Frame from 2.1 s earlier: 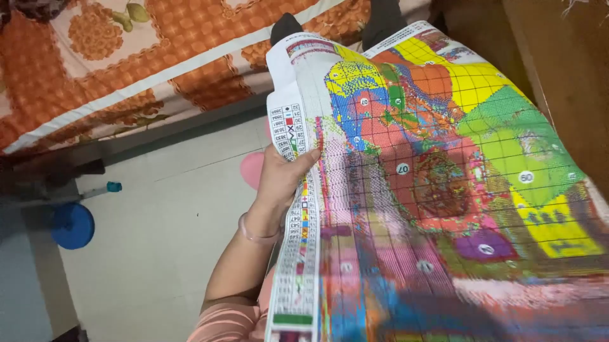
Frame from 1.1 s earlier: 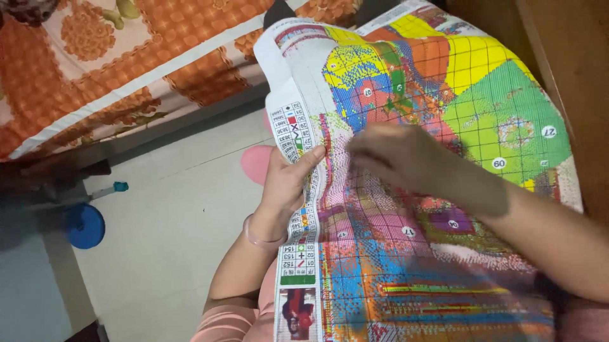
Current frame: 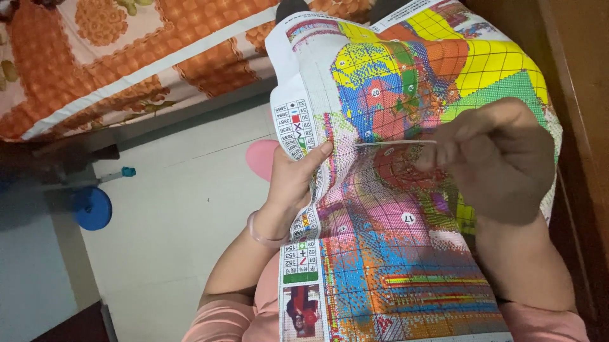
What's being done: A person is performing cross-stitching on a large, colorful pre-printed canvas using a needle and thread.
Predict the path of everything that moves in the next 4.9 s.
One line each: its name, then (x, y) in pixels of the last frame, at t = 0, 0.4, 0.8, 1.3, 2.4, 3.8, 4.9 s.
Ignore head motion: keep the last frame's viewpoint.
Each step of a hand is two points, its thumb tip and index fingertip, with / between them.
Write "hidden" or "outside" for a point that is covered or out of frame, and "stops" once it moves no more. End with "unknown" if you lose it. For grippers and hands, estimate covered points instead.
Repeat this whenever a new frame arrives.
needle with pale thread: (447, 143) (462, 88) (462, 83) (352, 147) (350, 146) (384, 139) (351, 160)
left hand: (329, 147)/(323, 127) (329, 148)/(323, 127) (333, 151)/(325, 128) (340, 149)/(327, 132) (342, 144)/(327, 128) (335, 148)/(327, 129) (344, 146)/(329, 129)
right hand: (464, 133)/(461, 136) (477, 81)/(475, 85) (483, 80)/(484, 83) (360, 151)/(351, 146) (358, 143)/(352, 143) (390, 136)/(387, 140) (358, 157)/(351, 153)

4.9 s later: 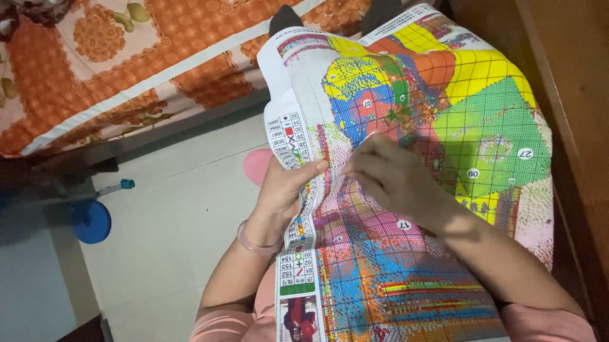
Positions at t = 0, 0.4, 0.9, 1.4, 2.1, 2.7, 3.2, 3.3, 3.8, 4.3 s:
needle with pale thread: (344, 171) (340, 160) (340, 160) (340, 161) (342, 160) (341, 160) (331, 160) (330, 164) (412, 169) (414, 186)
right hand: (351, 168)/(344, 165) (350, 162)/(343, 160) (349, 166)/(340, 161) (349, 163)/(340, 159) (353, 154)/(343, 156) (348, 157)/(345, 155) (326, 165)/(332, 162) (324, 162)/(341, 181) (431, 168)/(426, 166) (428, 164)/(427, 164)

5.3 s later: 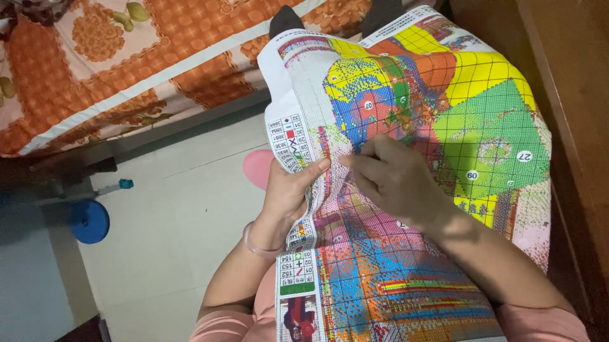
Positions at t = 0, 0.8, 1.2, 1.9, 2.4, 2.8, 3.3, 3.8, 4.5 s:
needle with pale thread: (340, 160) (342, 159) (342, 159) (343, 160) (339, 160) (324, 166) (372, 133) (340, 158) (337, 157)
right hand: (349, 164)/(345, 163) (353, 155)/(345, 157) (352, 153)/(344, 154) (353, 150)/(344, 154) (344, 157)/(340, 155) (340, 152)/(344, 171) (390, 139)/(383, 141) (354, 157)/(343, 158) (338, 160)/(343, 160)

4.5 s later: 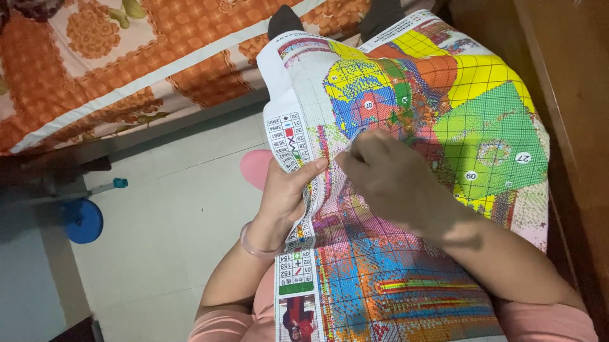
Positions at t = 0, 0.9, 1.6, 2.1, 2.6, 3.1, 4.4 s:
needle with pale thread: (338, 157) (324, 137) (325, 145) (326, 145) (325, 146) (324, 145) (383, 220)
left hand: (332, 156)/(319, 142) (331, 162)/(322, 151) (325, 164)/(319, 155) (324, 162)/(320, 158) (324, 161)/(320, 157) (324, 159)/(319, 150) (316, 154)/(308, 131)
right hand: (339, 160)/(344, 160) (337, 132)/(338, 146) (330, 134)/(336, 147) (333, 133)/(335, 148) (333, 134)/(334, 149) (330, 134)/(331, 146) (408, 237)/(388, 232)

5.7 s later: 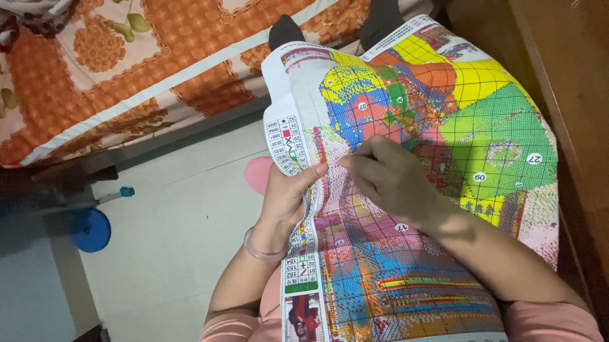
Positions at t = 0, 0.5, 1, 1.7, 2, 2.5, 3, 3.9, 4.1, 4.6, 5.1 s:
needle with pale thread: (339, 162) (338, 163) (341, 163) (341, 163) (335, 167) (348, 165) (431, 167) (338, 159) stops
right hand: (350, 167)/(340, 161) (342, 168)/(348, 171) (353, 158)/(343, 158) (352, 158)/(344, 158) (335, 170)/(333, 161) (351, 162)/(347, 163) (448, 163)/(447, 164) (350, 163)/(343, 162) (348, 164)/(344, 164) (342, 154)/(346, 161) (345, 148)/(340, 159)

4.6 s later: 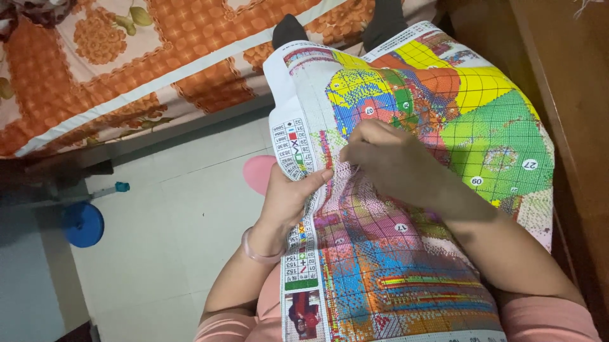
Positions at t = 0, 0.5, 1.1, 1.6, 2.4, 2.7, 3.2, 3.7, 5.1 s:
needle with pale thread: (342, 160) (344, 162) (341, 161) (340, 168) (402, 130) (339, 178) (339, 166) (340, 166) (346, 165)
left hand: (339, 169)/(327, 153) (341, 167)/(329, 149) (341, 167)/(332, 145) (333, 166)/(322, 151) (325, 166)/(319, 145) (334, 164)/(321, 148) (334, 165)/(321, 149) (336, 165)/(322, 152) (342, 162)/(326, 144)
right hand: (346, 154)/(350, 161) (350, 148)/(344, 159) (345, 158)/(343, 162) (356, 168)/(345, 175) (416, 125)/(412, 130) (346, 178)/(347, 178) (352, 169)/(342, 167) (351, 168)/(342, 165) (357, 161)/(346, 161)

